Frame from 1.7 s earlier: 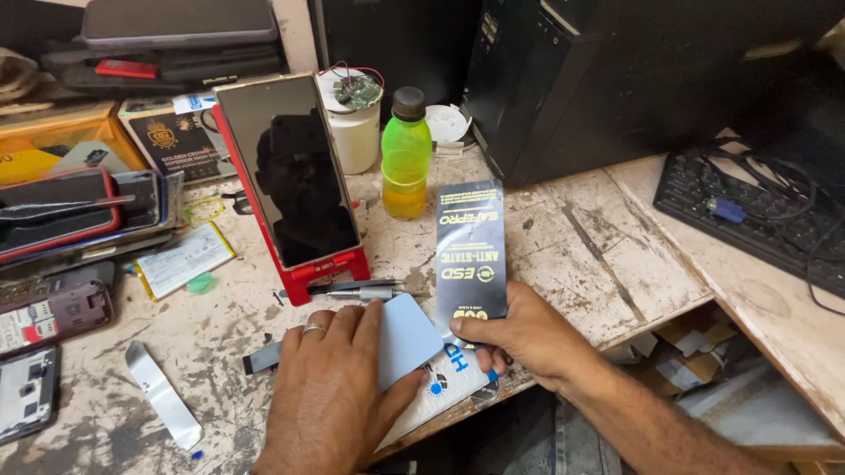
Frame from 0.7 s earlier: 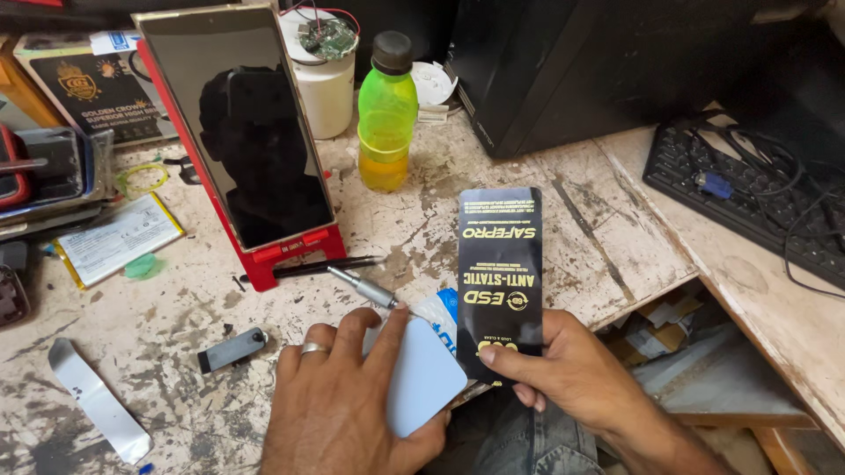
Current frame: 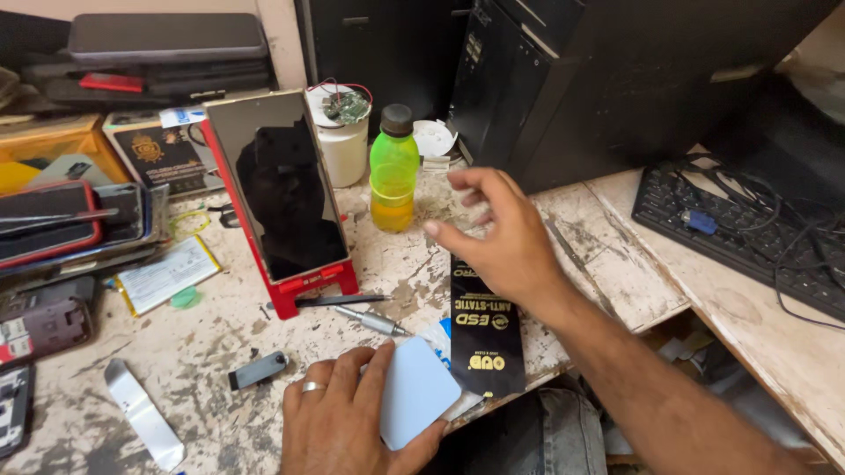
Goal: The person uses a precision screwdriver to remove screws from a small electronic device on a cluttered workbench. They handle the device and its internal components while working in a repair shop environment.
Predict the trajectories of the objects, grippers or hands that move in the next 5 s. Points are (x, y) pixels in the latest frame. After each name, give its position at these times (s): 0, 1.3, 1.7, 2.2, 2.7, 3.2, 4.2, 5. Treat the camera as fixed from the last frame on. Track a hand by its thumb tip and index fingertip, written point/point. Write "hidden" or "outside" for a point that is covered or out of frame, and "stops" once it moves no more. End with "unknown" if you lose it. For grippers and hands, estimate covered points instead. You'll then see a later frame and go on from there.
green bottle with black cap: (393, 172) (489, 253) (492, 255) (489, 257) (491, 258) (492, 259) (498, 259) (478, 211)
right hand: (429, 229)/(450, 181) (477, 285)/(477, 235) (480, 288)/(481, 241) (480, 291)/(475, 246) (481, 294)/(478, 248) (483, 293)/(480, 249) (490, 290)/(485, 252) (457, 243)/(471, 184)

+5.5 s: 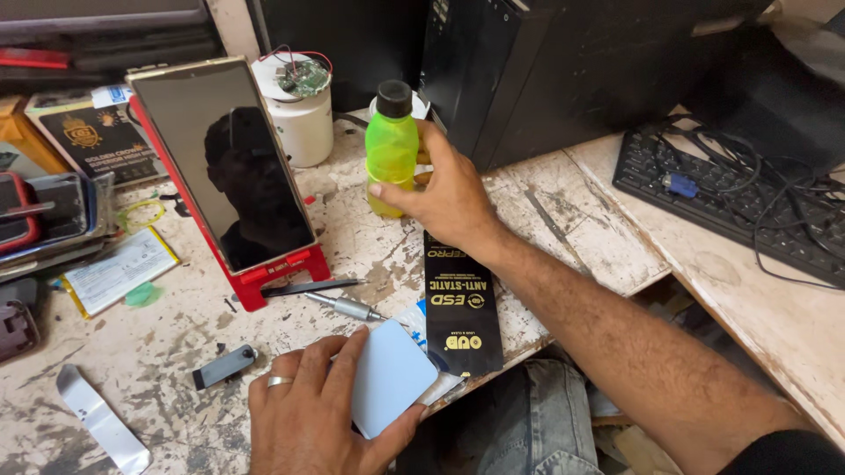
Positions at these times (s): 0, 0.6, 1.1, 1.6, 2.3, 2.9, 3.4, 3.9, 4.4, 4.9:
black anti-static plastic sheet: (462, 301) (468, 309) (479, 303) (482, 301) (478, 297) (437, 266) (450, 283) (494, 313) (519, 331) (522, 318)
light blue folded phone: (387, 376) (390, 386) (397, 394) (401, 396) (401, 395) (399, 400) (398, 396) (399, 393) (396, 391) (387, 383)
light blue phone back cover: (388, 375) (392, 385) (398, 393) (402, 395) (403, 394) (400, 399) (399, 395) (400, 392) (398, 390) (388, 382)
left hand: (410, 415)/(355, 329) (408, 420)/(358, 338) (414, 432)/(371, 339) (412, 432)/(370, 347) (414, 429)/(370, 346) (412, 424)/(371, 345) (408, 433)/(369, 341) (412, 433)/(370, 344) (412, 433)/(364, 345) (392, 434)/(342, 354)
right hand: (375, 187)/(400, 125) (506, 356)/(501, 346) (458, 388)/(466, 384) (450, 383)/(461, 387) (447, 375)/(458, 379) (415, 344)/(426, 356) (433, 369)/(444, 376) (451, 393)/(462, 399) (450, 403)/(451, 415) (451, 381)/(450, 392)

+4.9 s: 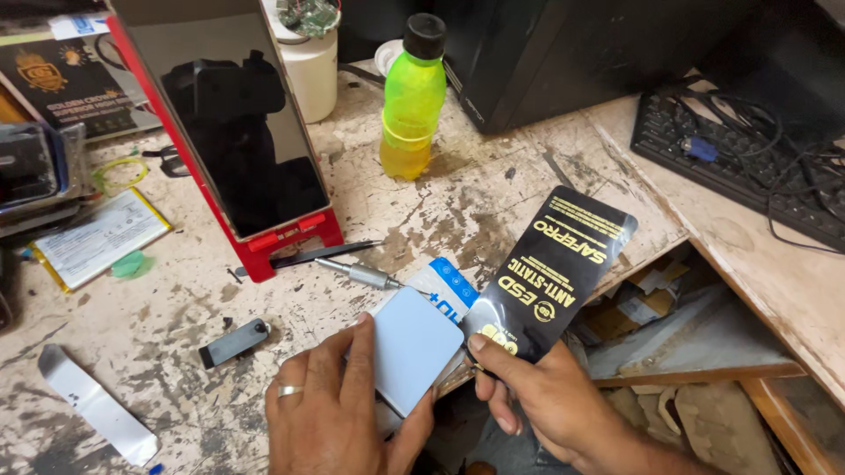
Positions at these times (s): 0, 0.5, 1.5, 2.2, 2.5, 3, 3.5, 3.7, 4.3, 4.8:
black anti-static plastic sheet: (549, 277) (574, 301) (537, 262) (561, 276) (542, 258) (558, 265) (564, 283) (553, 298) (545, 332) (534, 318)
left hand: (416, 399)/(359, 319) (425, 398)/(363, 320) (424, 420)/(360, 337) (425, 422)/(360, 342) (421, 420)/(358, 343) (427, 418)/(360, 344) stops
right hand: (476, 343)/(473, 354) (479, 357)/(475, 366) (484, 320)/(479, 309) (487, 327)/(485, 318) (476, 331)/(474, 330) (481, 337)/(478, 346) (479, 349)/(475, 353) (464, 372)/(465, 378) (450, 399)/(448, 401) (458, 395)/(460, 374)

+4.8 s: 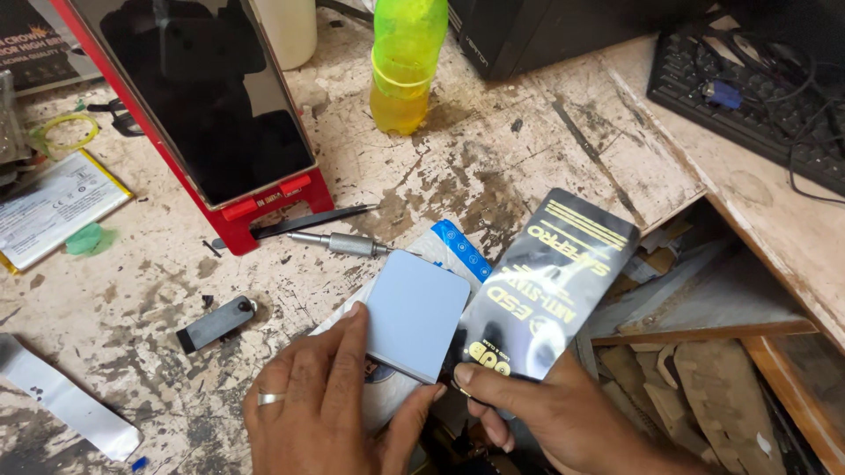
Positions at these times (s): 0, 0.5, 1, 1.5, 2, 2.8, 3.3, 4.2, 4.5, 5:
black anti-static plastic sheet: (541, 290) (541, 301) (525, 320) (522, 316) (534, 308) (527, 220) (523, 213) (516, 218) (524, 229) (522, 246)
light blue folded phone: (416, 315) (415, 314) (413, 316) (411, 319) (403, 312) (444, 312) (429, 333) (411, 342) stops
light blue phone back cover: (416, 314) (415, 312) (413, 315) (411, 318) (403, 310) (444, 311) (431, 333) (413, 342) stops
white and blue HD+ packet: (437, 257) (437, 257) (437, 257) (437, 257) (437, 257) (413, 399) (455, 260) (435, 263) stops
left hand: (429, 394)/(351, 317) (427, 393)/(351, 320) (419, 387)/(348, 311) (414, 394)/(346, 311) (431, 380)/(341, 327) (410, 375)/(464, 263) (433, 404)/(418, 280) (437, 398)/(386, 283) stops
right hand: (460, 373)/(461, 351) (447, 383)/(457, 391) (492, 346)/(494, 327) (498, 319)/(493, 310) (482, 366)/(477, 346) (511, 294)/(502, 280) (501, 291)/(492, 283) (474, 311)/(478, 311) (480, 323)/(483, 326) (480, 347)/(487, 350)

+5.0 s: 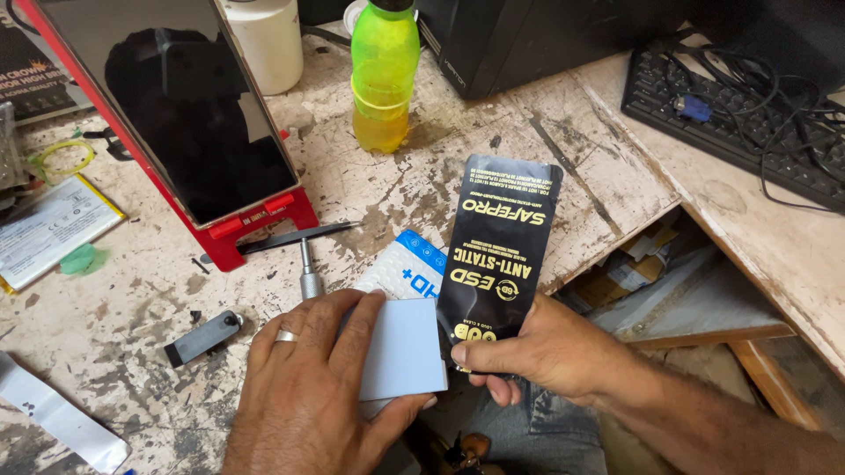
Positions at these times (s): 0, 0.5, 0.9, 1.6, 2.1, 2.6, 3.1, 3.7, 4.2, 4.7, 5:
black anti-static plastic sheet: (496, 257) (505, 278) (509, 286) (521, 293) (536, 276) (526, 272) (519, 229) (533, 244) (530, 258) (497, 311) (472, 337)
light blue folded phone: (396, 350) (395, 350) (395, 348) (395, 347) (386, 340) (381, 337) (386, 331) (396, 332) (398, 333) (398, 334) (393, 328)
light blue phone back cover: (396, 350) (395, 350) (395, 348) (395, 347) (386, 340) (381, 337) (386, 331) (397, 333) (398, 333) (398, 334) (394, 328)
left hand: (422, 402)/(365, 295) (419, 401)/(368, 298) (420, 400)/(367, 299) (419, 396)/(367, 291) (408, 392)/(334, 298) (389, 401)/(322, 323) (395, 413)/(317, 316) (400, 410)/(332, 338) (405, 405)/(335, 340) (397, 401)/(328, 337) (388, 404)/(326, 338)
right hand: (458, 355)/(465, 357) (460, 374)/(467, 380) (463, 379)/(470, 385) (461, 386)/(466, 386) (456, 355)/(461, 362) (458, 355)/(459, 355) (465, 319)/(468, 322) (468, 325)/(465, 335) (461, 337)/(462, 354) (441, 414)/(441, 422) (423, 434)/(422, 435)

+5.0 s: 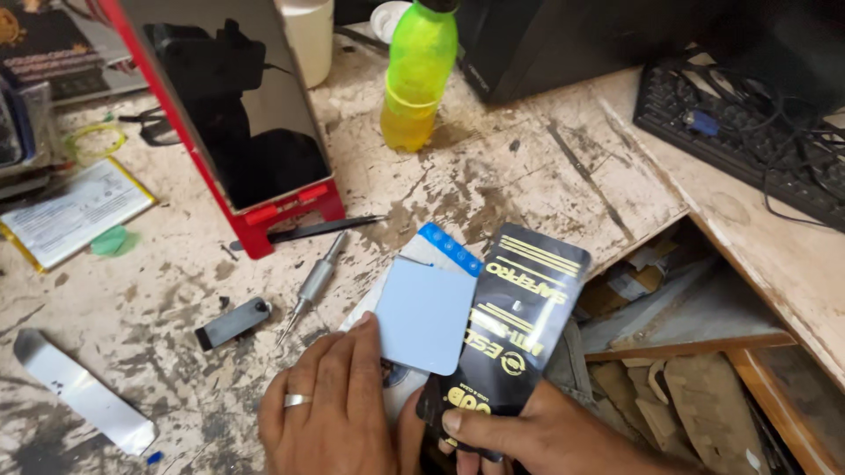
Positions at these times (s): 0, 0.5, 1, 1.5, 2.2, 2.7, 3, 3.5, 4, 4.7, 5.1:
black anti-static plastic sheet: (511, 323) (609, 275) (635, 184) (564, 189) stops
light blue folded phone: (425, 315) (429, 314) (421, 310) (421, 310) (421, 310) (416, 314) (419, 327) (419, 334) (420, 336) (421, 327) (419, 325)
light blue phone back cover: (425, 315) (396, 285) (371, 280) (344, 276) (339, 286) (338, 281) (334, 279) (332, 282) (334, 289) (356, 255) (350, 247)
left hand: (418, 389)/(360, 321) (382, 345)/(360, 306) (362, 341)/(346, 330) (356, 338)/(336, 350) (348, 340)/(330, 355) (336, 335)/(316, 352) (331, 332)/(314, 348) (327, 336)/(305, 356) (325, 336)/(307, 355) (357, 321)/(319, 302) (326, 320)/(291, 305)
right hand: (450, 420)/(446, 422) (547, 364)/(548, 370) (565, 254)/(556, 253) (592, 252)/(566, 266) (466, 336)/(456, 248) (456, 376)/(390, 232) (455, 376)/(396, 261) (457, 381)/(399, 276) (451, 384)/(390, 279) (462, 381)/(394, 271) (459, 374)/(405, 273)

